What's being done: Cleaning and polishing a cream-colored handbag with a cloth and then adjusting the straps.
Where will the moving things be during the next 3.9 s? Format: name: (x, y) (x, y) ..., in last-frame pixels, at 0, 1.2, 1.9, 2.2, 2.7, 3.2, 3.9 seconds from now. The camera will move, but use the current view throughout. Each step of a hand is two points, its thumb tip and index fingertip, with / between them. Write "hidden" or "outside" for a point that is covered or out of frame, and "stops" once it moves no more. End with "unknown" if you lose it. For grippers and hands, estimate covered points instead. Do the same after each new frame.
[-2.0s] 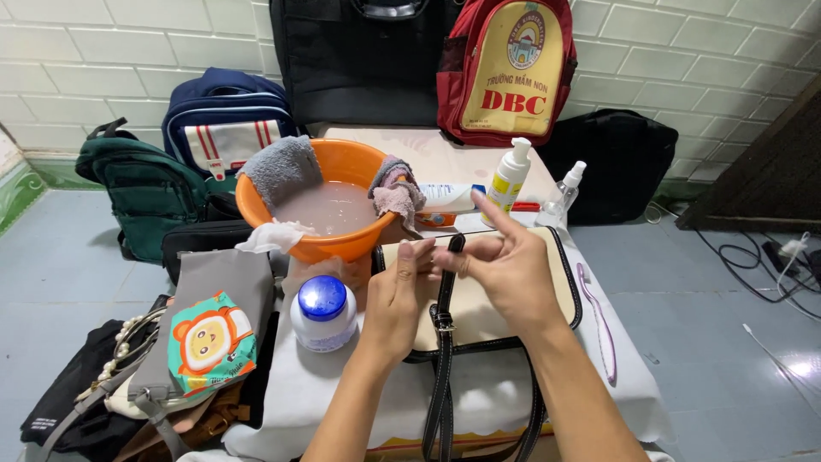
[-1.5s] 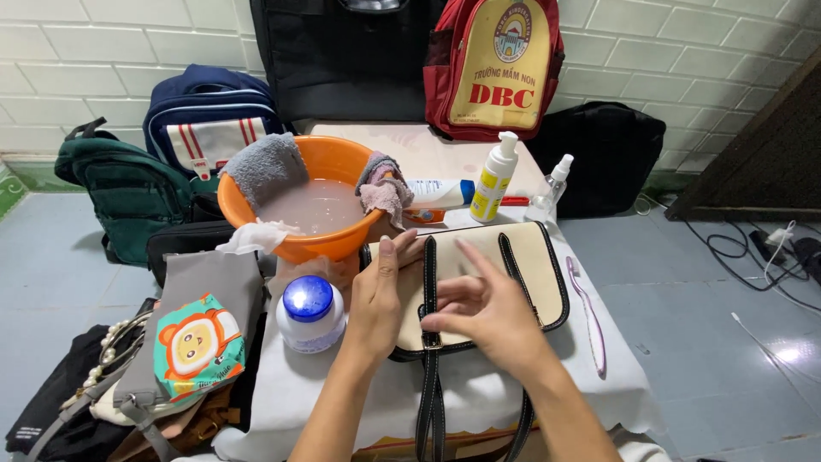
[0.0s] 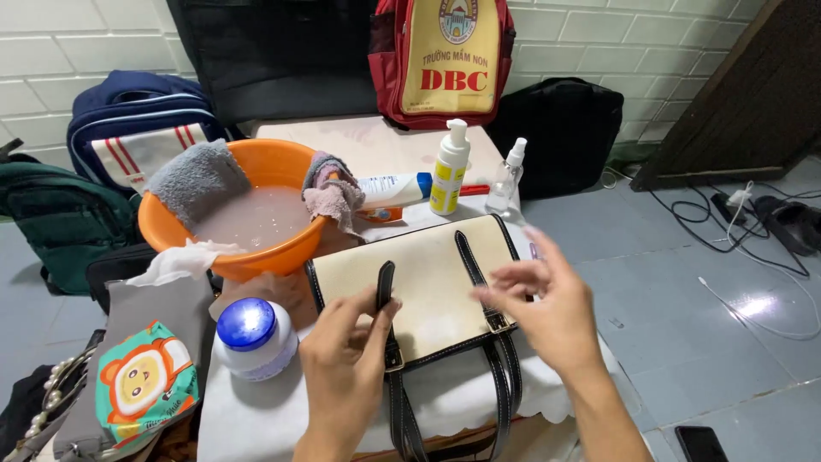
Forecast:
left hand: (391, 314)/(391, 291) (469, 308)/(490, 272) (468, 323)/(496, 277) (484, 321)/(496, 276) (491, 256)/(495, 270) (496, 229)/(494, 226) (488, 248)/(492, 249)
right hand: (486, 290)/(530, 224) (531, 279)/(507, 287) (510, 303)/(497, 318) (527, 274)/(511, 285) (511, 303)/(510, 273) (473, 311)/(478, 285) (472, 282)/(472, 274)

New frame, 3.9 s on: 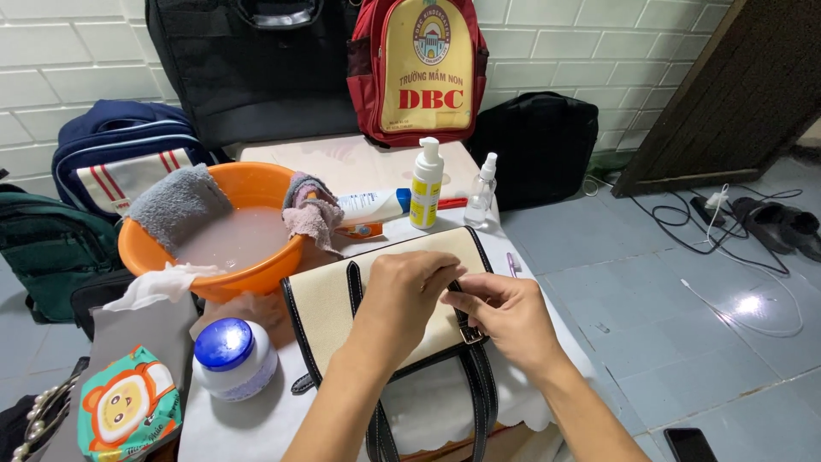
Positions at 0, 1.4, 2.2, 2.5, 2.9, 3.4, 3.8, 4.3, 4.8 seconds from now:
left hand: (455, 264)/(459, 264) (426, 252)/(431, 256) (444, 278)/(447, 285) (441, 275)/(444, 283) (434, 271)/(437, 277) (432, 269)/(437, 281) (437, 271)/(439, 286) (421, 258)/(424, 261) (440, 275)/(431, 262)
right hand: (444, 296)/(444, 289) (455, 325)/(465, 257) (465, 299)/(480, 254) (465, 302)/(480, 255) (455, 334)/(467, 258) (446, 318)/(464, 248) (446, 301)/(468, 239) (446, 317)/(462, 240) (481, 386)/(504, 347)

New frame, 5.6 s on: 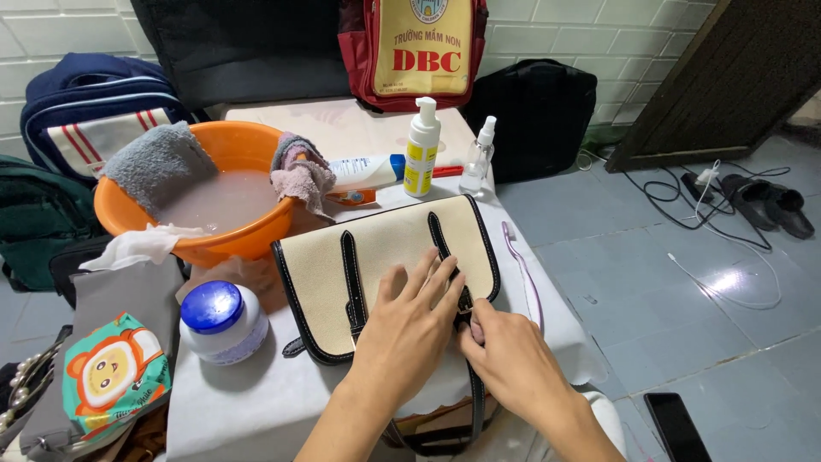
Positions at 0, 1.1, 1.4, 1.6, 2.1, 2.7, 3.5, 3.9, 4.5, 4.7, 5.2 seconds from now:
cream handbag with black straps: (385, 276) (391, 276) (383, 273) (388, 277) (375, 267) (378, 267) (380, 269) (382, 263) (377, 262) (377, 260) (361, 259)
left hand: (450, 322)/(457, 273) (475, 303)/(492, 317) (472, 296)/(489, 321) (474, 307)/(498, 324) (457, 298)/(480, 313) (447, 267)/(466, 277) (473, 364)/(496, 393) (486, 430)/(486, 426) (458, 264)/(461, 299) (455, 264)/(464, 282) (453, 287)/(481, 304)
right hand: (470, 338)/(483, 340) (487, 365)/(482, 344) (491, 366)/(470, 382) (488, 329)/(464, 345) (485, 386)/(457, 384) (485, 436)/(467, 447) (451, 290)/(437, 302) (458, 262)/(449, 290) (463, 276)/(452, 303) (472, 318)/(455, 348) (510, 431)/(489, 441)

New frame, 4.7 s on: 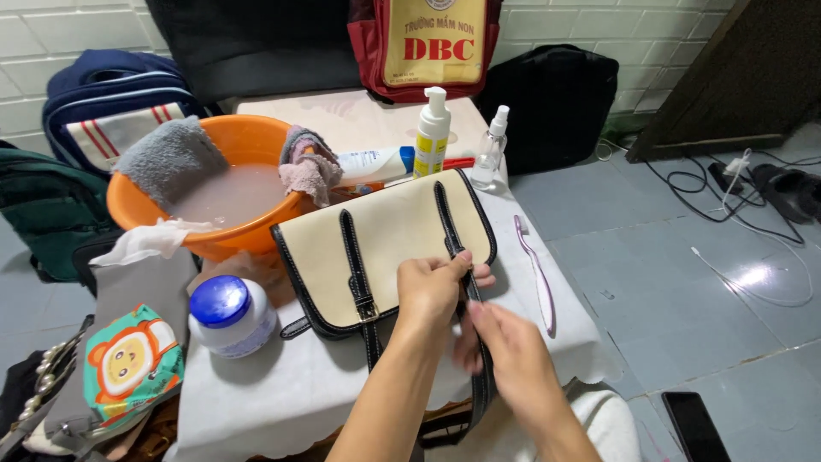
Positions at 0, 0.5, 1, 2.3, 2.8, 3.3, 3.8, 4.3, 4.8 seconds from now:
left hand: (463, 254)/(472, 272) (461, 277)/(489, 295) (480, 260)/(504, 284) (466, 340)/(481, 355) (504, 403)/(528, 422) (407, 436)/(406, 423) (388, 265)/(402, 330) (403, 324)/(394, 313) (395, 296)/(389, 303)
right hand: (480, 309)/(462, 339) (520, 422)/(498, 432) (523, 449)/outside (500, 399)/(473, 398) (511, 221)/(496, 231) (489, 210)/(500, 248) (417, 288)/(395, 290) (539, 163)/(525, 176) (446, 302)/(445, 295)

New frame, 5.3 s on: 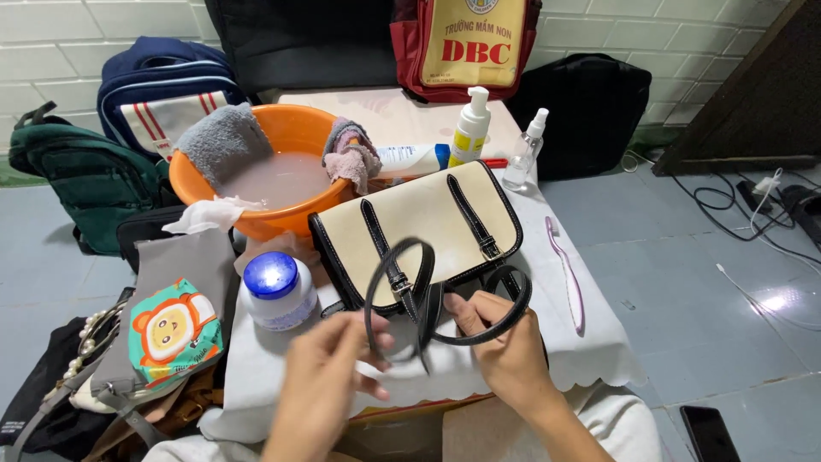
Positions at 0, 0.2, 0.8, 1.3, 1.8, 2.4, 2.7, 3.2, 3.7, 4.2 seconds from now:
left hand: (366, 321)/(387, 327) (422, 336)/(453, 348) (495, 277)/(502, 291) (481, 276)/(496, 291) (489, 289)/(505, 313) (454, 353)/(471, 374) (444, 351)/(451, 361) (401, 326)/(428, 346) (398, 328)/(423, 349) (412, 329)/(432, 359)
right hand: (453, 303)/(457, 337) (474, 336)/(444, 329) (510, 385)/(474, 364) (509, 252)/(525, 258) (474, 283)/(487, 299) (483, 274)/(499, 288) (418, 456)/(417, 405) (480, 459)/(474, 345) (576, 368)/(559, 332) (463, 192)/(455, 177)

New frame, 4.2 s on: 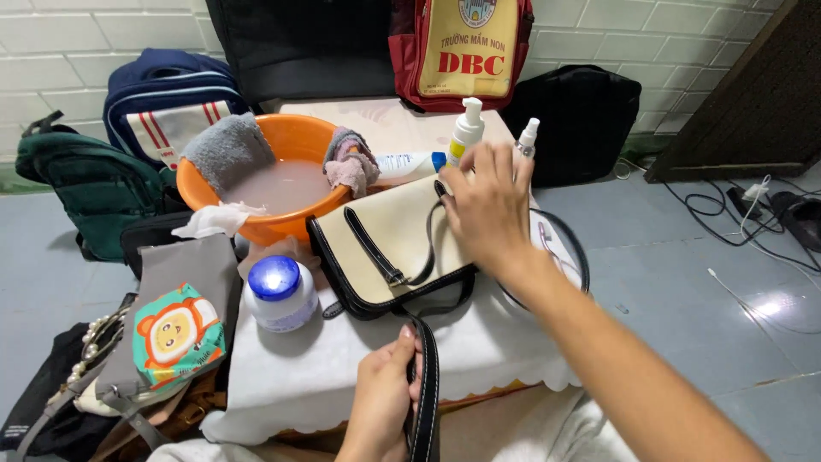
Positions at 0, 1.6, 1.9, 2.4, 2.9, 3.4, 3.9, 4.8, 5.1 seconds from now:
cream handbag with black straps: (404, 244) (409, 235) (408, 234) (411, 235) (411, 234) (413, 238) (409, 233) (412, 236) (418, 235)
left hand: (405, 325)/(425, 355) (417, 438)/(441, 453) (423, 413)/(450, 446) (419, 452)/(408, 397) (376, 398)/(385, 397) (376, 442)/(394, 405) (377, 381)/(376, 414) (441, 452)/(448, 443) (427, 403)/(449, 401)
right hand: (458, 192)/(450, 178) (441, 315)/(450, 340) (419, 379)/(406, 402) (453, 382)/(447, 341) (468, 396)/(452, 392) (463, 434)/(449, 420) unknown

